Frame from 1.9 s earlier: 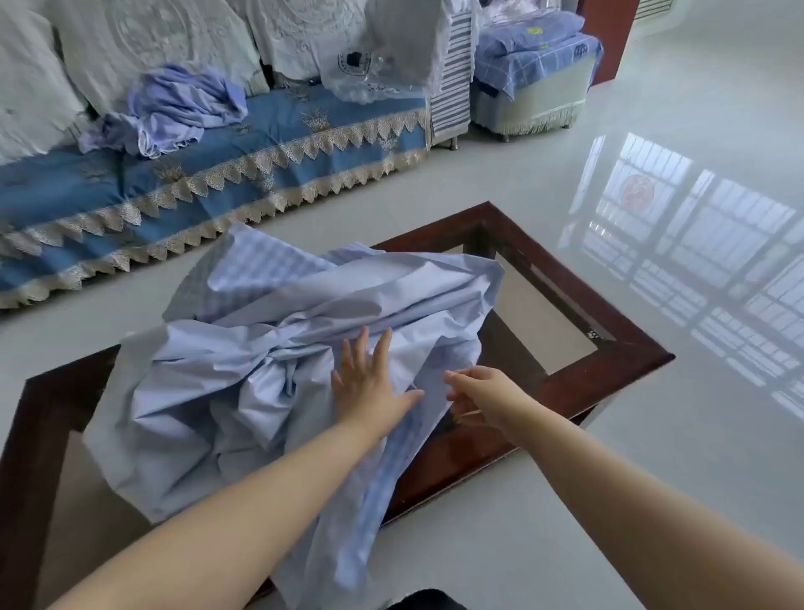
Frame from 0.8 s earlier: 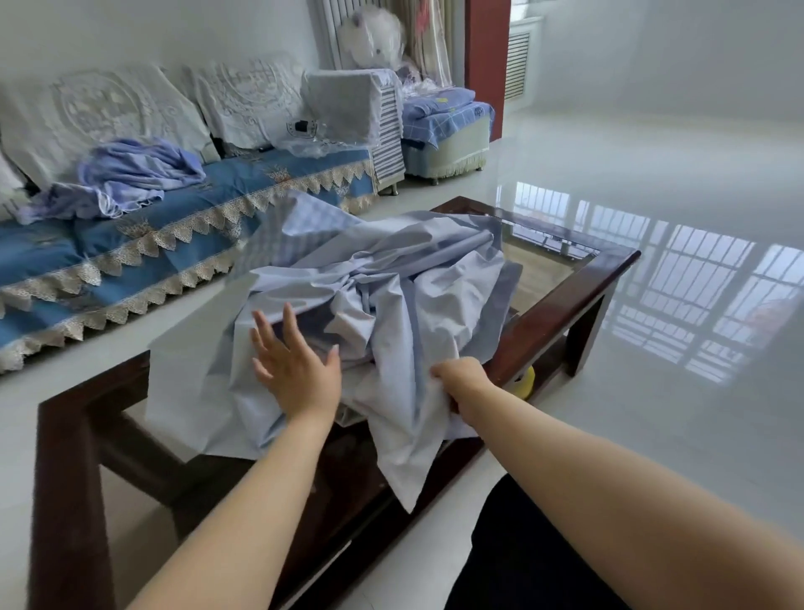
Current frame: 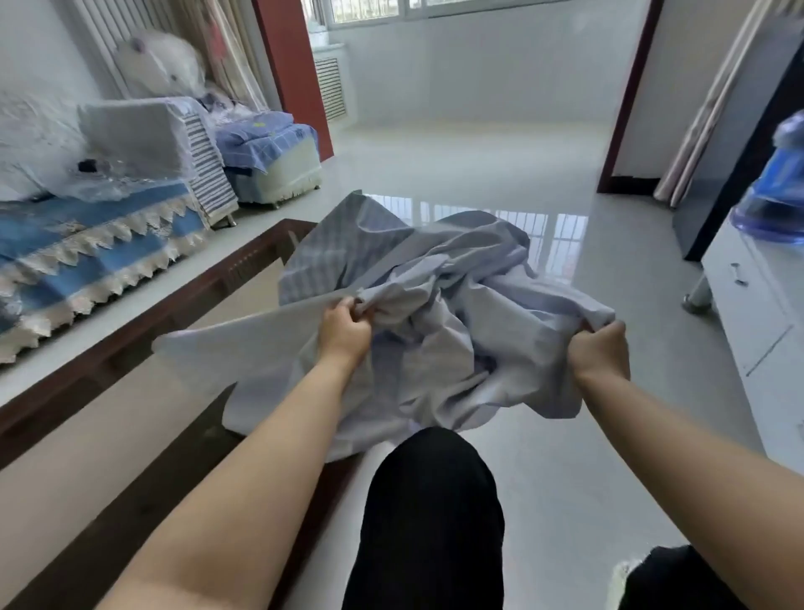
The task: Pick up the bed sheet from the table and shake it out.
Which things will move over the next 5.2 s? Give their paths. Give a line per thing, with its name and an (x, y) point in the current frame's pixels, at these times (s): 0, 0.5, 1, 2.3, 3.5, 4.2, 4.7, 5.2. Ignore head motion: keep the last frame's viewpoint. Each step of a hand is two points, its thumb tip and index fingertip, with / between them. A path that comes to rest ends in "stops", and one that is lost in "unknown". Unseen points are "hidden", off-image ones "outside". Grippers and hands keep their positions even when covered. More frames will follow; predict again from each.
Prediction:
light blue checked bed sheet: (421, 327) (549, 430) (559, 458) (594, 422) (535, 422) (587, 392) (590, 409) (586, 422)
left hand: (373, 311)/(369, 314) (517, 335)/(516, 340) (525, 351)/(513, 315) (554, 371)/(521, 342) (521, 312)/(529, 318) (495, 393)/(476, 389) (489, 470)/(488, 460) (496, 404)/(498, 411)
right hand: (591, 327)/(599, 327) (612, 401)/(655, 352) (583, 375)/(585, 376) (668, 259)/(661, 254) (551, 343)/(545, 337) (552, 398)/(566, 397) (546, 469)/(578, 450) (574, 569)/(582, 600)

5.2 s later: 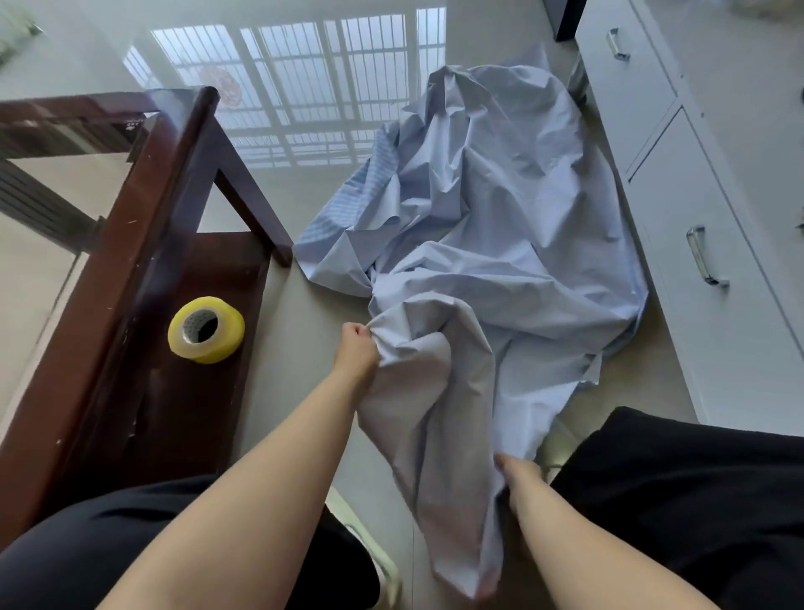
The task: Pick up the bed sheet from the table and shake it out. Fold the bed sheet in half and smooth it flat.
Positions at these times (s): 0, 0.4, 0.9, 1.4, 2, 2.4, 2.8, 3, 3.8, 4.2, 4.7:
light blue checked bed sheet: (477, 289) (468, 280) (434, 276) (545, 258) (493, 307) (483, 389) (508, 396) (485, 361) (441, 527) (536, 423) (539, 493)
left hand: (363, 326)/(368, 332) (327, 254)/(310, 233) (54, 155)/(69, 123) (35, 255)/(16, 215) (181, 297)/outside (243, 208)/(241, 233) (320, 379)/(314, 315) (208, 267)/(202, 316) (223, 85)/(313, 151) (415, 421)/(391, 264) (290, 291)/(243, 363)
right hand: (487, 453)/(498, 471) (597, 280)/(582, 304) outside unknown

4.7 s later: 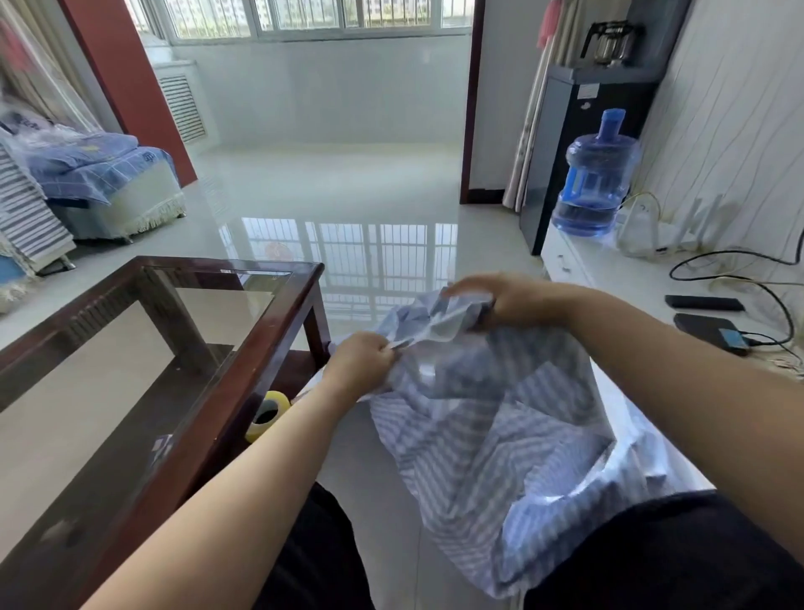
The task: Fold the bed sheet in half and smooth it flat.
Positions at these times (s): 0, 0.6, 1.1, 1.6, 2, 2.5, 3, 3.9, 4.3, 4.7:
light blue checked bed sheet: (496, 434) (478, 430) (467, 418) (448, 407) (445, 412) (444, 411) (444, 406) (445, 391) (457, 408) (462, 418)
left hand: (395, 344)/(376, 366) (382, 392)/(371, 414) (377, 385)/(367, 396) (365, 394)/(370, 391) (369, 406)/(371, 403) (376, 409)/(376, 405) (368, 387)/(365, 389) (440, 251)/(442, 262) (449, 250)/(453, 275) (459, 272)/(466, 267)
right hand: (468, 332)/(441, 297) (475, 411)/(471, 416) (467, 393)/(467, 400) (419, 383)/(429, 384) (417, 385)/(424, 386) (414, 379)/(420, 378) (412, 365)/(416, 360) (439, 273)/(442, 282) (450, 263)/(470, 277) (452, 272)/(477, 277)

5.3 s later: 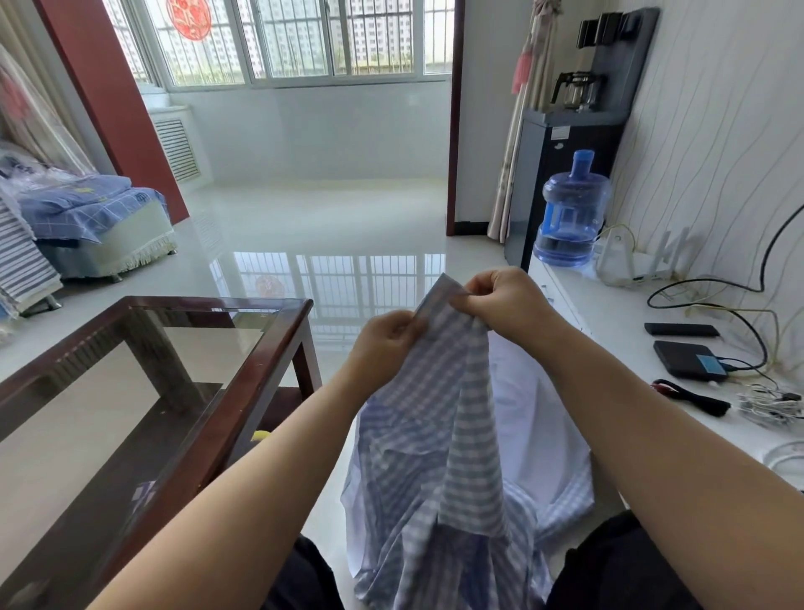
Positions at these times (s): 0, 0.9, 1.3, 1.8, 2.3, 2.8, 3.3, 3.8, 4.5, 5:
light blue checked bed sheet: (452, 453) (437, 416) (432, 408) (435, 409) (462, 399) (473, 410) (459, 388) (439, 255) (424, 258) (426, 286)
left hand: (425, 316)/(423, 335) (371, 329)/(370, 306) (387, 339)/(372, 306) (361, 383)/(344, 382) (389, 366)/(399, 376) (427, 386)/(425, 374) (362, 337)/(360, 361) (356, 7)/(350, 7) (291, 36)/(298, 75) (284, 122)/(285, 129)
right hand: (447, 297)/(460, 308) (445, 174)/(449, 188) (430, 170)/(434, 181) (461, 154)/(461, 174) (536, 128)/(532, 145) (517, 137)/(516, 153) (579, 125)/(572, 144) (750, 26)/(725, 43) (659, 29)/(659, 49) (626, 25)/(620, 32)

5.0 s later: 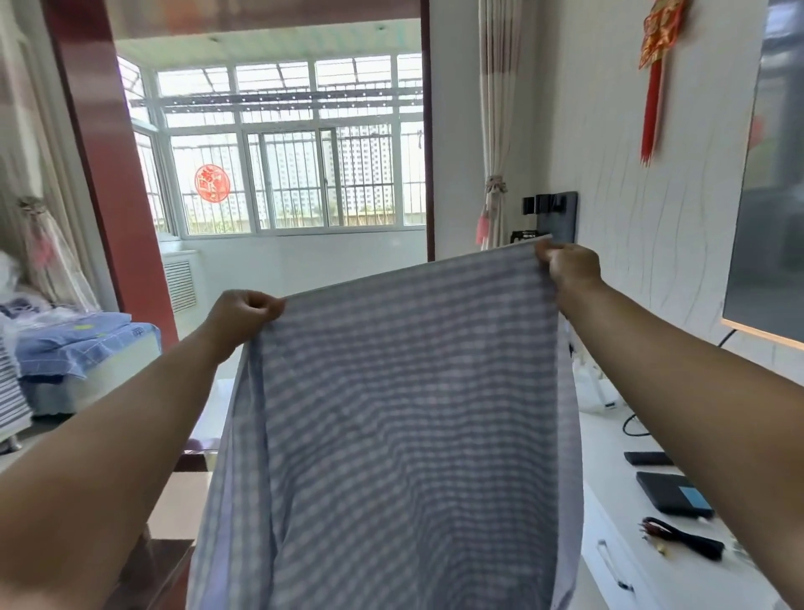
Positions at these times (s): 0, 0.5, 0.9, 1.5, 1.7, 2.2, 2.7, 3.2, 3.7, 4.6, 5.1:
light blue checked bed sheet: (402, 434) (414, 450) (394, 489) (384, 528) (388, 530) (427, 523) (439, 502) (424, 489) (418, 453) (393, 324) (383, 328)
left hand: (288, 303)/(288, 306) (312, 332)/(309, 343) (378, 332)/(376, 344) (377, 353)/(374, 347) (370, 376)/(361, 347) (332, 520)/(338, 444) (252, 448)/(251, 444) (202, 337)/(222, 323) (235, 249)/(229, 240) (143, 91)/(143, 70) (98, 84)/(122, 93)
right hand: (532, 242)/(531, 244) (545, 271)/(536, 287) (380, 333)/(379, 343) (387, 365)/(386, 372) (402, 350)/(401, 361) (454, 286)/(453, 294) (531, 298)/(526, 305) (550, 318)/(543, 324) (570, 309)/(565, 314) (627, 102)/(612, 112) (602, 126)/(590, 145)

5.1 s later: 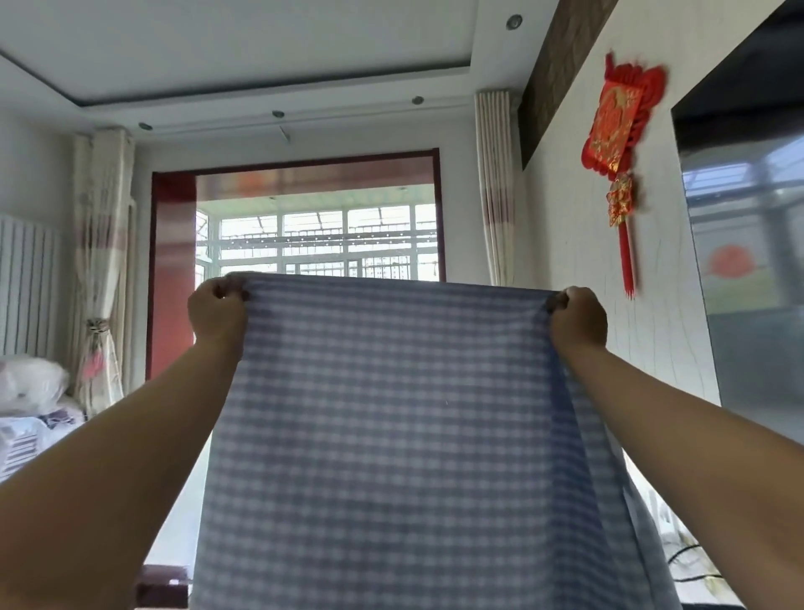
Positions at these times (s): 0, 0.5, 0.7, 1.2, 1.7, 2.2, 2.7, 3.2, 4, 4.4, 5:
light blue checked bed sheet: (408, 447) (401, 432) (400, 476) (403, 543) (413, 434) (412, 465) (397, 479) (403, 530) (414, 604) outside outside
left hand: (237, 281)/(250, 286) (226, 294)/(232, 290) (258, 363)/(263, 360) (273, 465)/(277, 466) (281, 330)/(287, 333) (274, 334)/(281, 333) (264, 373)/(269, 382) (323, 406)/(325, 407) (384, 502)/(385, 501) (386, 517)/(389, 519) (415, 539)/(399, 522)
right hand: (562, 298)/(556, 308) (543, 277)/(540, 284) (516, 342)/(515, 345) (492, 447)/(487, 450) (487, 298)/(483, 296) (509, 328)/(506, 335) (487, 356)/(490, 364) (450, 404)/(448, 402) (381, 500)/(388, 493) (392, 504)/(393, 507) (390, 513)/(395, 513)

